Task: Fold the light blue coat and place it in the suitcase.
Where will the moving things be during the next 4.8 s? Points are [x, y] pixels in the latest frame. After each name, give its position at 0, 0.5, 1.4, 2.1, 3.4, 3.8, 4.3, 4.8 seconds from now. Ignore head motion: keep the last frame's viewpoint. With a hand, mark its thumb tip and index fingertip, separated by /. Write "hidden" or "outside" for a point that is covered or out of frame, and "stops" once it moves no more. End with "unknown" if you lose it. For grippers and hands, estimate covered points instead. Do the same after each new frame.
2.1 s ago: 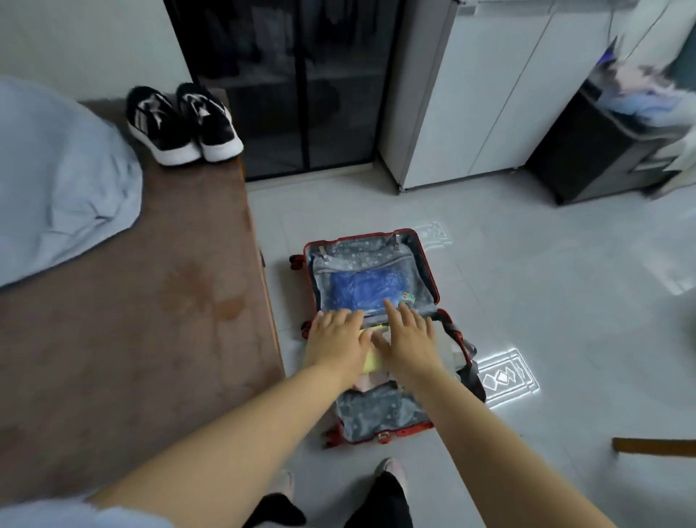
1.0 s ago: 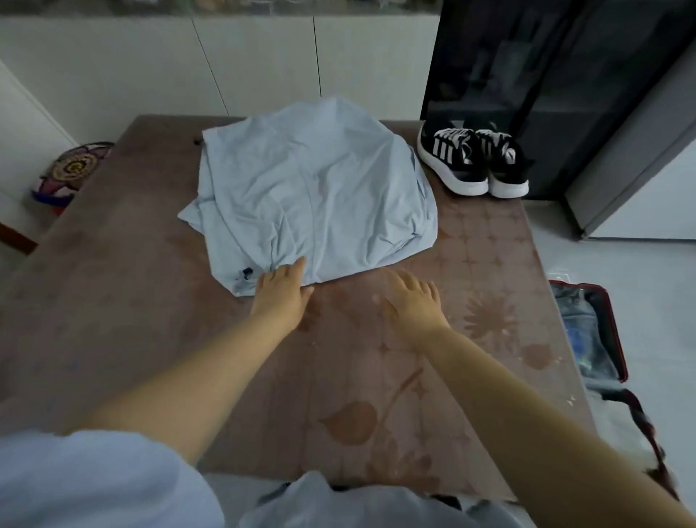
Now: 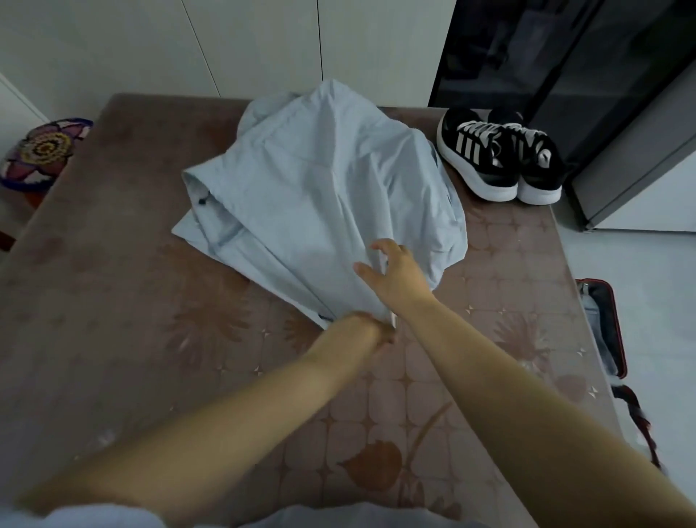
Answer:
light blue coat: [332, 201] [347, 270] [374, 283] [449, 299] [446, 339] [418, 334] [341, 254] [354, 291]
left hand: [386, 334]/[391, 328] [340, 247]/[326, 220] [363, 258]/[368, 252] [324, 241]/[301, 193] [417, 212]/[408, 175] [387, 246]/[379, 240] [253, 90]/[253, 64] [271, 210]/[261, 175]
right hand: [355, 262]/[371, 243] [399, 341]/[410, 266] [380, 202]/[401, 190] [572, 297]/[571, 294] [484, 309]/[540, 279] [474, 304]/[486, 259] [447, 224]/[445, 207] [406, 319]/[427, 281]

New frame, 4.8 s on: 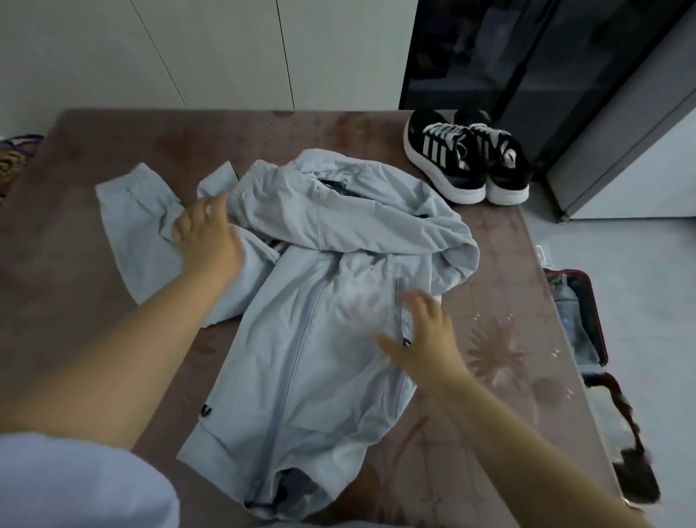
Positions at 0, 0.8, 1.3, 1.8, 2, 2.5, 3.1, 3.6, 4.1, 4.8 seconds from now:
light blue coat: [326, 305] [340, 286] [347, 292] [356, 310] [352, 310] [348, 323] [346, 319] [344, 308] [358, 310] [361, 312]
left hand: [230, 228]/[217, 191] [80, 173]/[90, 170] [271, 314]/[244, 289] [255, 302]/[233, 286] [242, 283]/[229, 253] [242, 339]/[193, 317] [231, 317]/[155, 298] [159, 258]/[156, 249] [144, 206]/[152, 193] [237, 196]/[186, 177]
right hand: [376, 335]/[397, 292] [491, 319]/[506, 296] [447, 413]/[479, 392] [550, 366]/[568, 347] [553, 365]/[566, 352] [491, 397]/[492, 392] [402, 282]/[403, 264] [341, 231]/[335, 213] [571, 333]/[536, 299] [483, 312]/[499, 289]

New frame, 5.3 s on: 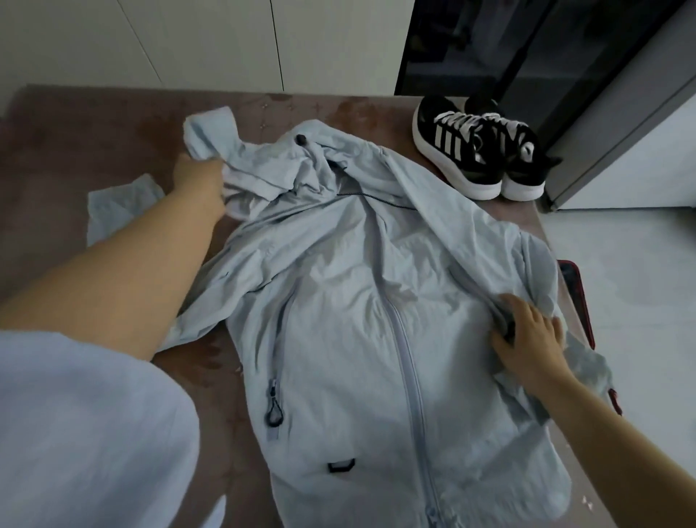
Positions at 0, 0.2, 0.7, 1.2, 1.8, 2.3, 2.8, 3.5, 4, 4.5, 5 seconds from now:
light blue coat: [381, 316] [377, 316] [393, 352] [389, 339] [379, 323] [371, 323] [392, 345] [461, 409] [419, 370] [387, 329] [420, 304]
left hand: [222, 156]/[215, 154] [269, 61]/[272, 33] [307, 278]/[343, 246] [368, 250]/[378, 232] [282, 156]/[287, 160] [322, 230]/[319, 197] [397, 340]/[390, 309] outside/[605, 219] [248, 208]/[276, 204] [194, 303]/[180, 277] [205, 152]/[238, 138]
right hand: [492, 330]/[500, 299] [484, 304]/[495, 266] [419, 316]/[437, 284] [375, 314]/[399, 277] [465, 289]/[458, 280] [480, 330]/[489, 308] [643, 343]/[636, 319] [635, 319]/[654, 265] [503, 384]/[491, 385] [479, 236]/[482, 196] [574, 187]/[568, 170]

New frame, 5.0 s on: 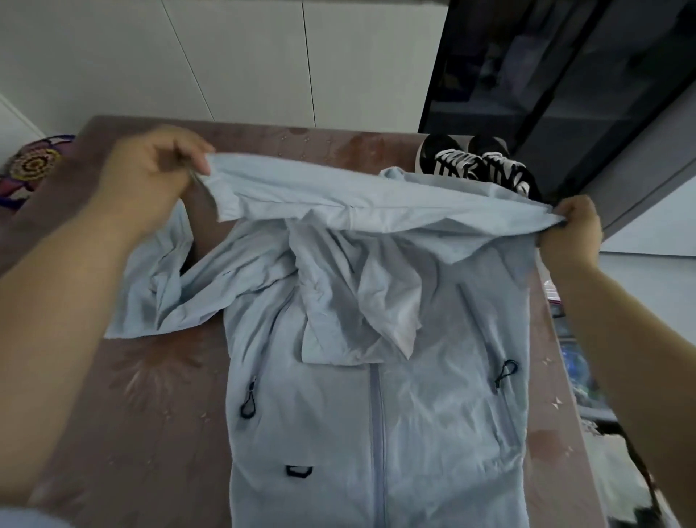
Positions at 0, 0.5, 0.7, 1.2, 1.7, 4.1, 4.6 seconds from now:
light blue coat: [375, 327] [396, 346] [395, 346] [390, 338] [386, 345] [399, 359] [394, 359]
left hand: [193, 178]/[212, 169] [259, 329]/[263, 336] [290, 336]/[285, 306] [257, 213]/[243, 188] [220, 267]/[212, 247] [360, 249]/[355, 227] [294, 228]/[285, 211]
right hand: [555, 228]/[550, 211] [555, 332]/[540, 303] [513, 271]/[484, 244] [537, 202]/[545, 214] [387, 296]/[394, 260] [566, 329]/[552, 310] [521, 315]/[532, 312]

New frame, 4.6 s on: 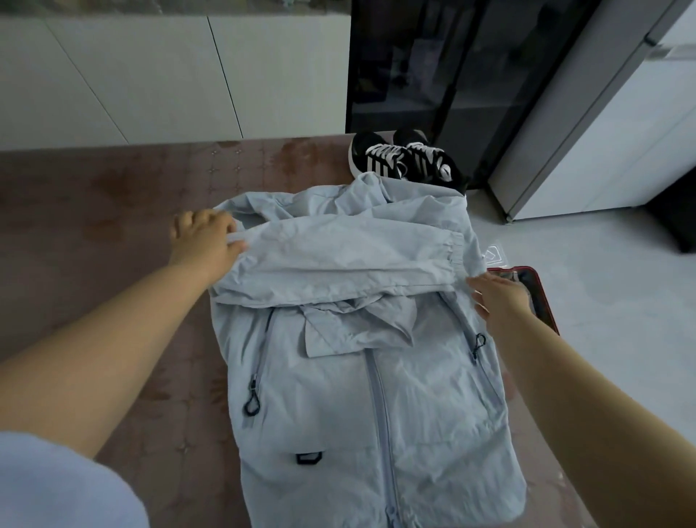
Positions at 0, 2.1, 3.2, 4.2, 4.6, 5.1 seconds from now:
light blue coat: [364, 343] [352, 338] [352, 372] [353, 353] [355, 358] [349, 367]
left hand: [244, 237]/[231, 223] [160, 352]/[181, 316] [249, 427]/[254, 403] [218, 291]/[198, 269] [202, 302]/[193, 307] [185, 299]/[172, 303]
right hand: [465, 278]/[473, 275] [535, 326]/[505, 321] [425, 424]/[421, 407] [384, 343]/[393, 300] [200, 478]/[208, 411] [237, 461]/[215, 418]

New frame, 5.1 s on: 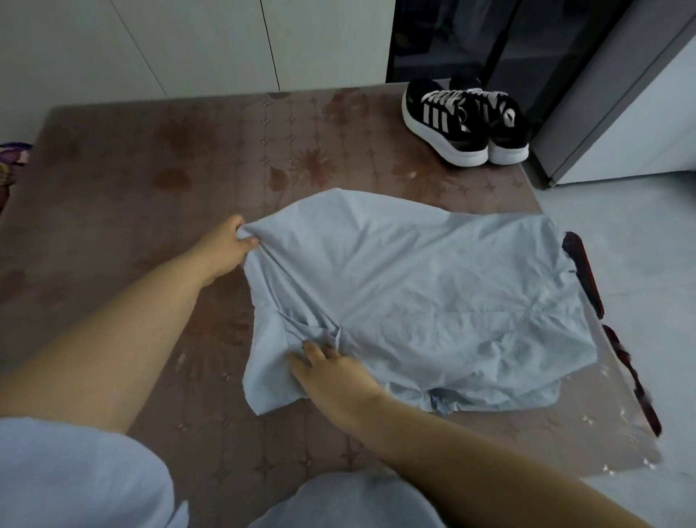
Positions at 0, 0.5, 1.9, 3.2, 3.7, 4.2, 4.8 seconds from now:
light blue coat: [413, 305] [446, 302] [496, 323] [499, 289] [490, 290] [506, 299] [495, 306]
left hand: [259, 237]/[250, 240] [386, 149]/[403, 163] [403, 324]/[390, 278] [426, 305]/[423, 257] [398, 320]/[398, 317] [380, 353]/[381, 355] [481, 278]/[482, 240]
right hand: [315, 382]/[292, 345] [486, 356]/[493, 329] [480, 390]/[478, 345] [594, 343]/[591, 329] [564, 265]/[563, 268] [570, 215]/[561, 219] [534, 322]/[544, 276]

